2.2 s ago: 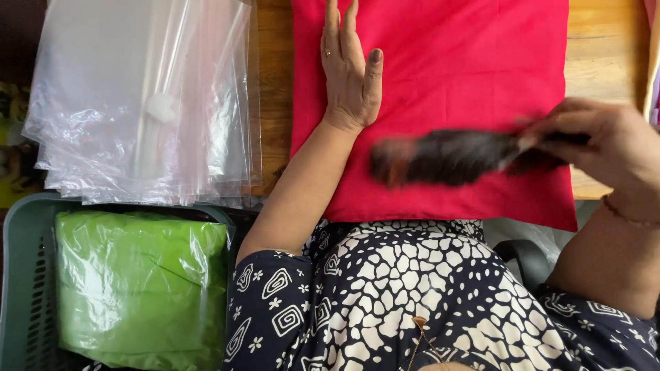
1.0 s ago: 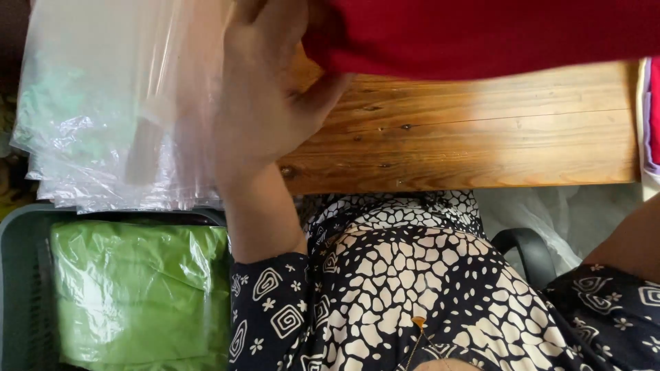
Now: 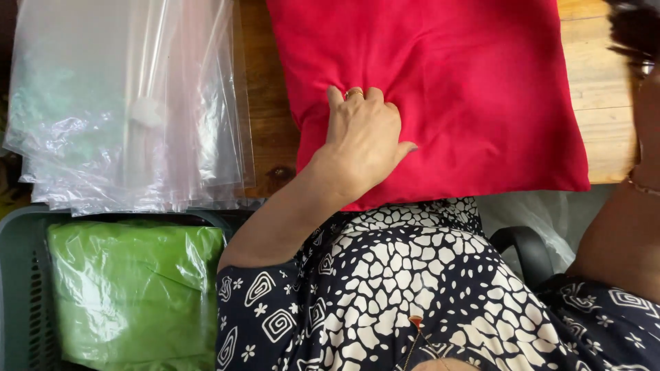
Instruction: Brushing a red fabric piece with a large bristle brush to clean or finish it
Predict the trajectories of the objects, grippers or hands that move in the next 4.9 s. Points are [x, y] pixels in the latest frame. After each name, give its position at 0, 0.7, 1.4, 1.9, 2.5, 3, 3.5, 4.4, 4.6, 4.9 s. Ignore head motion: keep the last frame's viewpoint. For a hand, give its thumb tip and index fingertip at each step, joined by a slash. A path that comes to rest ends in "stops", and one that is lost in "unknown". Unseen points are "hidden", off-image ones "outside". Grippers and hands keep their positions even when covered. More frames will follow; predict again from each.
red cushion: [428, 77] [427, 67] [427, 67] [428, 70] [431, 78] [434, 80] [429, 76] [444, 76] [435, 73] [441, 77]
dark feather duster: [634, 31] [485, 16] [410, 83] [588, 36] [551, 18] [608, 36] [620, 76] stops
left hand: [420, 144]/[383, 123] [417, 99]/[364, 13] [409, 93]/[368, 4] [425, 71]/[402, 38] [429, 85]/[413, 35] [418, 64]/[406, 25] [404, 92]/[393, 77] [410, 107]/[414, 65] [379, 107]/[367, 60] [407, 123]/[402, 76]
right hand: [649, 42]/[618, 29] [518, 48]/[508, 26] [450, 115]/[440, 101] [601, 88]/[604, 62] [561, 86]/[561, 58] [588, 81]/[626, 50] [426, 64]/[429, 29] [447, 84]/[464, 34] [487, 91]/[499, 44] [471, 120]/[458, 84]

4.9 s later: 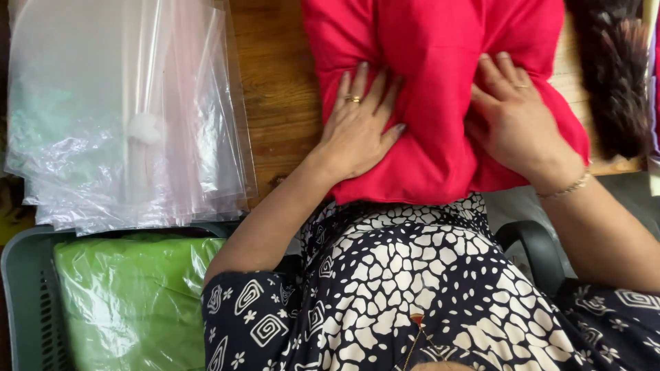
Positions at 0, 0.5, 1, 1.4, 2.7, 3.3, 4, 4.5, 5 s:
red cushion: [438, 77] [438, 69] [440, 69] [443, 75] [439, 81] [447, 90] [433, 95] [423, 89] [420, 80]
left hand: [406, 125]/[400, 77] [388, 101]/[370, 94] [396, 107]/[375, 99] [406, 98]/[384, 99] [409, 88]/[396, 78] [414, 144]/[404, 73] [376, 82]/[359, 45] [386, 71]/[362, 48] [387, 125]/[366, 43]
right hand: [470, 118]/[456, 83] [492, 98]/[499, 62] [493, 94]/[508, 70] [474, 104]/[468, 60] [458, 120]/[454, 82] [501, 156]/[504, 110] [530, 131]/[551, 89] [461, 122]/[447, 85] [476, 145]/[480, 95]

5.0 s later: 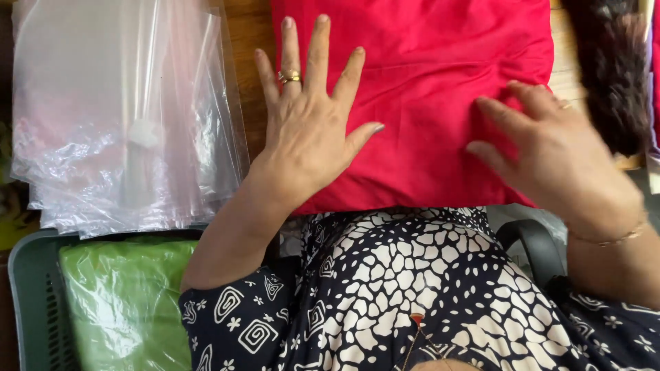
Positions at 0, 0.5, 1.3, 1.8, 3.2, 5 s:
red cushion: [415, 82] [413, 74] [426, 107] [407, 98] [451, 87] [407, 93]
left hand: [382, 128]/[360, 46] [392, 91]/[370, 61] [358, 128]/[348, 72] [394, 56]/[383, 11] [341, 123]/[320, 120] [399, 50]/[399, 28]
right hand: [472, 147]/[476, 97] [434, 106]/[451, 47] [500, 151]/[505, 110] [410, 70]/[405, 29] [587, 11]/[608, 33] [415, 42]/[432, 48]

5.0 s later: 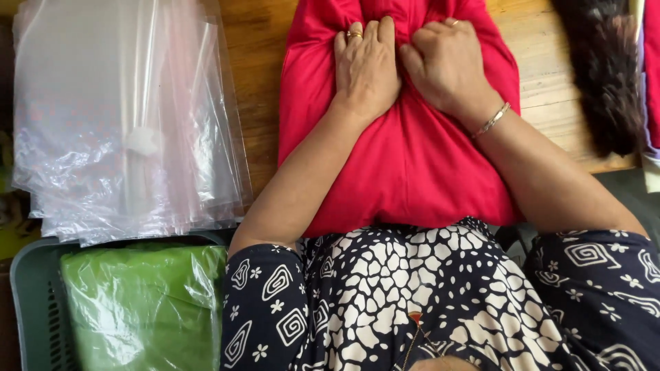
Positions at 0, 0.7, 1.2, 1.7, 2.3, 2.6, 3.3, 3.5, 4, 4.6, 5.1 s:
red cushion: [400, 98] [407, 115] [405, 97] [405, 77] [417, 56] [410, 47] [418, 67] [418, 67] [418, 67] [418, 67] [403, 68]
dark feather duster: [604, 67] [604, 67] [604, 67] [604, 67] [604, 67] [604, 67] [584, 39] [658, 29] [604, 34] [530, 20] [470, 86]
left hand: [391, 56]/[390, 35] [402, 61]/[393, 63] [381, 172]/[370, 77] [385, 106]/[381, 95] [381, 144]/[361, 93] [386, 121]/[375, 102] [412, 109]/[399, 47] [413, 110]/[399, 51] [407, 112]/[391, 52] [405, 120]/[387, 57] [398, 124]/[375, 96]
right hand: [406, 48]/[423, 53] [429, 50]/[441, 56] [439, 177]/[435, 99] [440, 95]/[429, 86] [469, 150]/[460, 108] [449, 118]/[430, 104] [592, 65]/[618, 64] [640, 49]/[641, 36] [617, 67]/[599, 36] [497, 35]/[490, 19] [503, 132]/[516, 92]

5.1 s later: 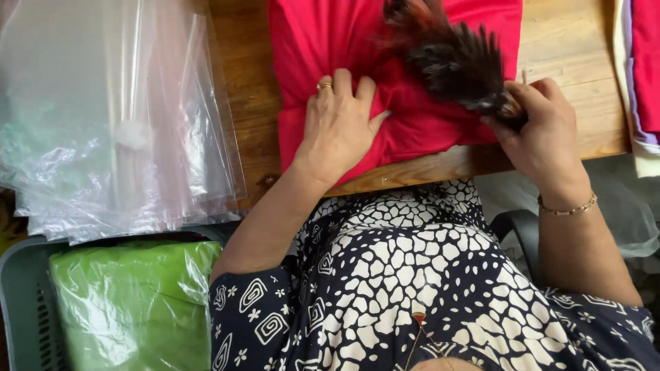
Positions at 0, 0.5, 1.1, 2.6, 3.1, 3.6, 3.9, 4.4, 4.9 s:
red cushion: [394, 57] [397, 81] [397, 81] [397, 81] [409, 94] [399, 95] [395, 92] [395, 96] [394, 65]
dark feather duster: [459, 64] [490, 11] [489, 22] hidden hidden [417, 14] [506, 22] [429, 102] [447, 74]
left hand: [389, 114]/[366, 86] [423, 123]/[424, 90] [391, 116]/[364, 68] [384, 77]/[349, 22] [360, 70]/[346, 82] [370, 48]/[339, 35] [358, 62]/[330, 18] [342, 84]/[306, 23] [349, 45]/outside
right hand: [493, 121]/[506, 81] [508, 41]/[488, 6] [524, 54]/[512, 29] unknown

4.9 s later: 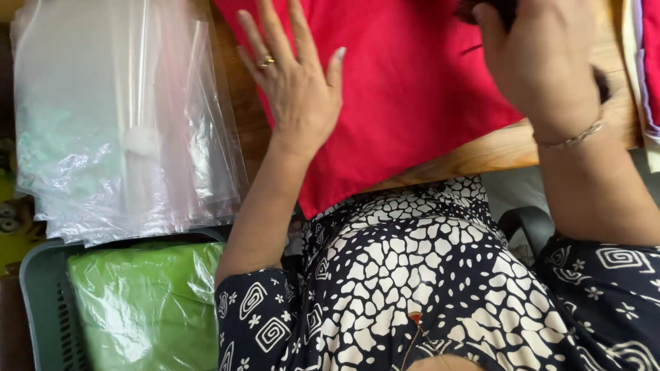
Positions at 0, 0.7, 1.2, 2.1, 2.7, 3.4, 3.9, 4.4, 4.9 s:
red cushion: [387, 67] [392, 62] [392, 62] [392, 62] [392, 62] [401, 70] [359, 111] [386, 58] [384, 46]
dark feather duster: [441, 74] [471, 24] [444, 49] [408, 84] [447, 39] [589, 49] [477, 50] [379, 50] outside
left hand: [344, 47]/[288, 1] [392, 87]/[366, 39] [390, 88]/[361, 36] [385, 91]/[357, 43] [388, 90]/[358, 41] [323, 152]/[327, 106] [256, 71]/[262, 36] [337, 6]/outside [362, 45]/outside

